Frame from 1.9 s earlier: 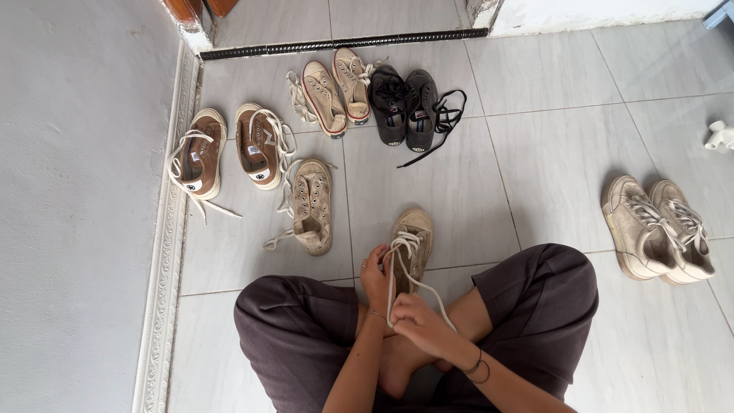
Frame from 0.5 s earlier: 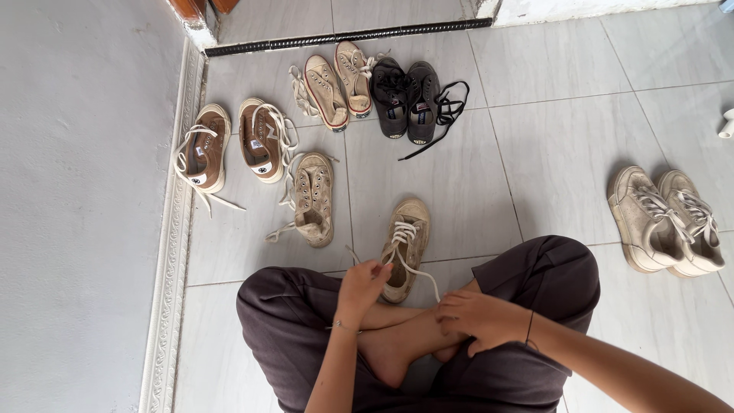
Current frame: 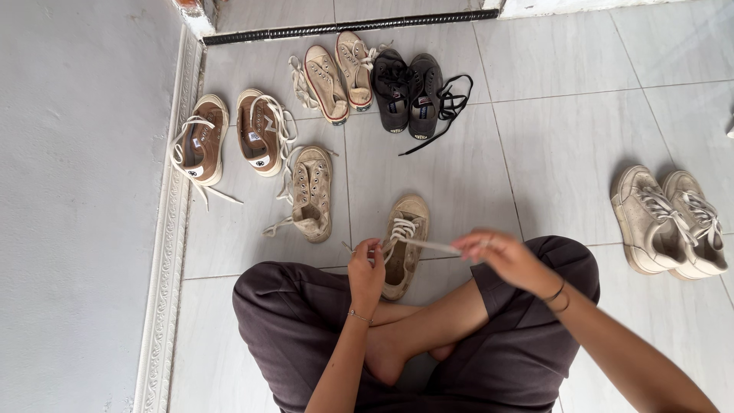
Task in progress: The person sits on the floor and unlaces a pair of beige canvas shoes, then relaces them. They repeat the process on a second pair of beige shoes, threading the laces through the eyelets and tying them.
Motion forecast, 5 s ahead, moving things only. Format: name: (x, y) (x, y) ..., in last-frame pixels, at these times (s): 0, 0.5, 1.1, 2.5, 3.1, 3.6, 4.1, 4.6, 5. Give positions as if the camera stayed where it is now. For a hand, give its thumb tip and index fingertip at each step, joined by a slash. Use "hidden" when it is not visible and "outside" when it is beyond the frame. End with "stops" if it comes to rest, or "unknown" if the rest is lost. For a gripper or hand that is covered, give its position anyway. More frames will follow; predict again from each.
beige canvas shoe: (403, 247) (405, 238) (409, 235) (412, 237) (411, 235) (414, 233) (413, 236) (411, 240) (409, 241)
left hand: (378, 249)/(377, 242) (408, 249)/(406, 246) (409, 246)/(408, 243) (407, 265)/(390, 247) (417, 248)/(411, 249) (420, 251)/(415, 243) (410, 248)/(408, 241) (400, 256)/(401, 251) (407, 252)/(406, 251)
right hand: (470, 250)/(453, 244) (425, 232)/(426, 226) (425, 240)/(427, 239) (439, 217)/(443, 212) (440, 253)/(439, 253) (428, 237)/(431, 232) (419, 248)/(420, 240) (414, 265)/(425, 263) (417, 255)/(423, 257)

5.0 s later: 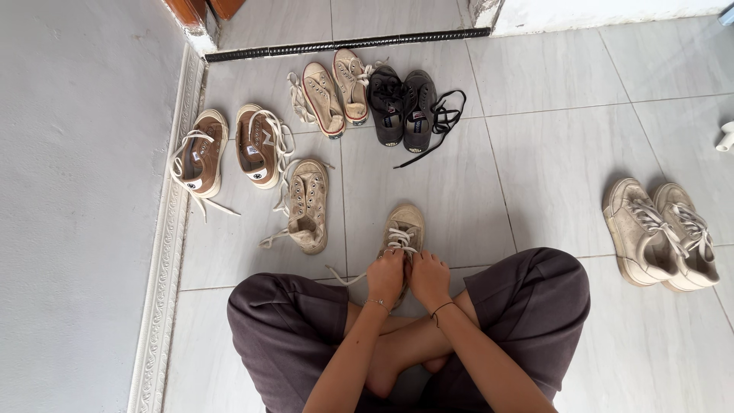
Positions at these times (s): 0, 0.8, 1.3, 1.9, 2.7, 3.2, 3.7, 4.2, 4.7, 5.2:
left hand: (399, 260)/(398, 259) (382, 363)/(380, 361) (388, 273)/(381, 256) (382, 263)/(380, 247) (385, 263)/(385, 246) (387, 259)/(387, 231) (387, 262)/(389, 233) (387, 257)/(391, 243) (386, 259)/(389, 242) (391, 261)/(378, 242)
right hand: (409, 263)/(415, 265) (416, 250)/(422, 259) (405, 259)/(404, 243) (404, 254)/(402, 247) (412, 260)/(410, 254) (413, 252)/(419, 243) (417, 254)/(418, 230) (418, 253)/(412, 239) (417, 254)/(419, 234) (408, 258)/(420, 236)

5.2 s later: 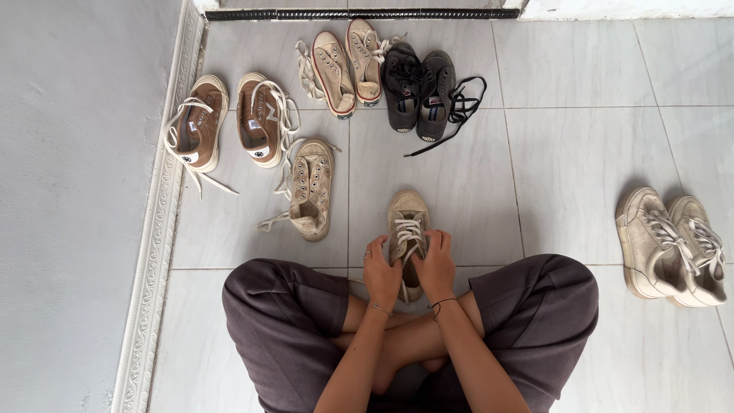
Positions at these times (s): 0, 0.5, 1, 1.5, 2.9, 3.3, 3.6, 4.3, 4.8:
white shoelace: (408, 234) (408, 235) (407, 235) (407, 236) (409, 234) (408, 234) (407, 238) (395, 232) (392, 231)
left hand: (397, 258)/(384, 237) (394, 261)/(389, 244) (394, 260)/(390, 246) (396, 260)/(390, 246) (396, 251)/(394, 245) (392, 248)/(396, 243) (391, 244)/(391, 242) (342, 228)/(342, 231) (296, 230)/(292, 233)
right hand: (414, 255)/(428, 234) (412, 247)/(426, 236) (408, 245)/(417, 239) (436, 231)/(442, 242) (411, 251)/(413, 251) (400, 255)/(402, 252) (411, 267)/(421, 251) (420, 252)/(425, 244) (404, 260)/(394, 250)

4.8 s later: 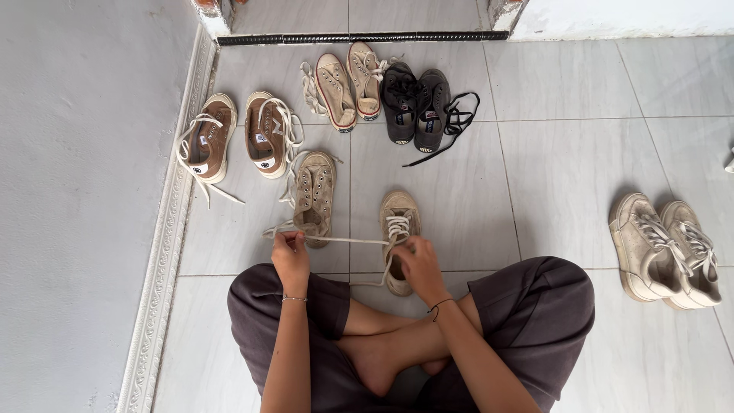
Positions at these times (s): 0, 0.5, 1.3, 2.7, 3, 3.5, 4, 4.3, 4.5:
white shoelace: (393, 235) (396, 235) (401, 233) (399, 229) (409, 233) stops
left hand: (301, 234)/(297, 237) (341, 230)/(326, 211) (409, 249)/(402, 248) (413, 244)/(411, 241) (404, 269)/(380, 246) (396, 278)/(381, 253) (399, 259)/(391, 236) (393, 259)/(389, 236) (390, 254)/(391, 231)
right hand: (405, 263)/(395, 253) (398, 228)/(404, 233) (418, 253)/(418, 245) (420, 243)/(417, 240) (434, 237)/(429, 237) (531, 180)/(527, 179) (415, 252)/(423, 243) (407, 258)/(422, 242) (417, 250)/(425, 242)

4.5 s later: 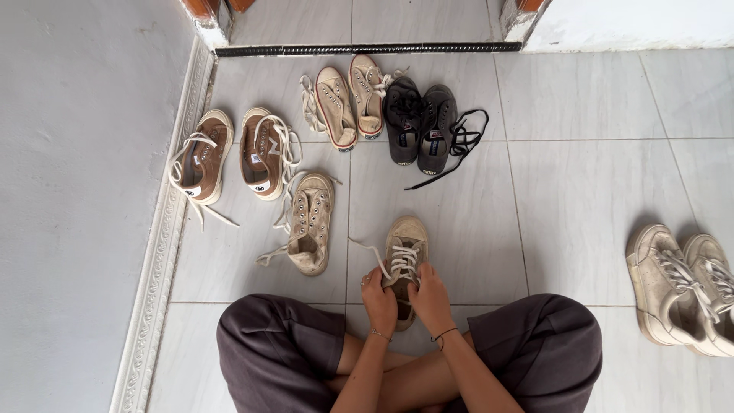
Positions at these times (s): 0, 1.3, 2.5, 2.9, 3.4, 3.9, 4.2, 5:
beige canvas shoe: (404, 270) (406, 249) (390, 275) stops
left hand: (382, 285)/(383, 260) (384, 270)/(360, 243) (368, 255)/(378, 251) (390, 262)/(399, 243) (381, 253)/(377, 251) (384, 251)/(382, 248) (349, 262)/(346, 262) (375, 278)/(371, 284)
right hand: (411, 281)/(420, 272) (422, 275)/(425, 267) (439, 242)/(419, 241) (398, 257)/(403, 243) (404, 263)/(401, 235) (395, 257)/(395, 242) (447, 230)/(439, 248) (407, 258)/(404, 264)

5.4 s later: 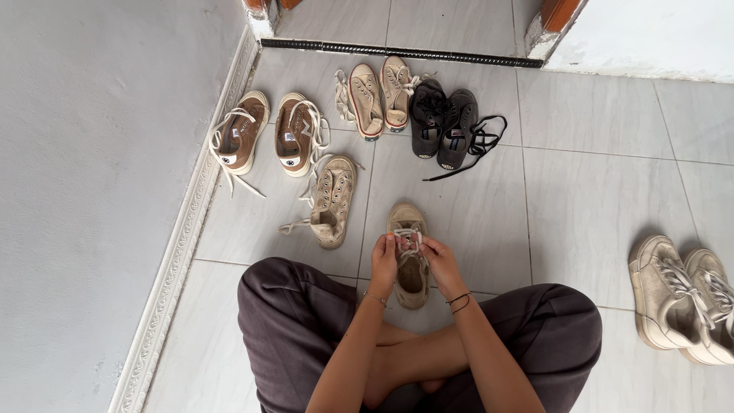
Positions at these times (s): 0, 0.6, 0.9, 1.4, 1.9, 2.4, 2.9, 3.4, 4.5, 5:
beige canvas shoe: (408, 256) (408, 256) (408, 256) (408, 256) (408, 256) (408, 256) (408, 256) (412, 258) (516, 232) (617, 218)
white shoelace: (407, 241) (407, 240) (405, 238) (405, 243) (407, 242) (406, 242) (407, 242) (412, 246) (520, 228) (629, 206)
beige canvas shoe: (333, 202) (333, 202) (333, 202) (333, 202) (333, 202) (333, 202) (333, 202) (333, 202) (341, 202) (383, 233)
left hand: (391, 234)/(402, 239) (410, 251)/(402, 234) (410, 246)/(405, 245) (412, 259)/(403, 254) (402, 249)/(399, 244) (402, 247)/(396, 245) (403, 240)/(397, 242) (405, 231)/(400, 229) (326, 214)/(311, 209) (368, 253)/(351, 234)
right hand: (420, 244)/(413, 237) (417, 244)/(419, 240) (414, 243)/(410, 242) (413, 241)/(415, 241) (413, 255)/(415, 246) (414, 258)/(411, 243) (416, 271)/(409, 264) (411, 280)/(410, 278) (558, 235)/(555, 236) (646, 233)/(653, 235)

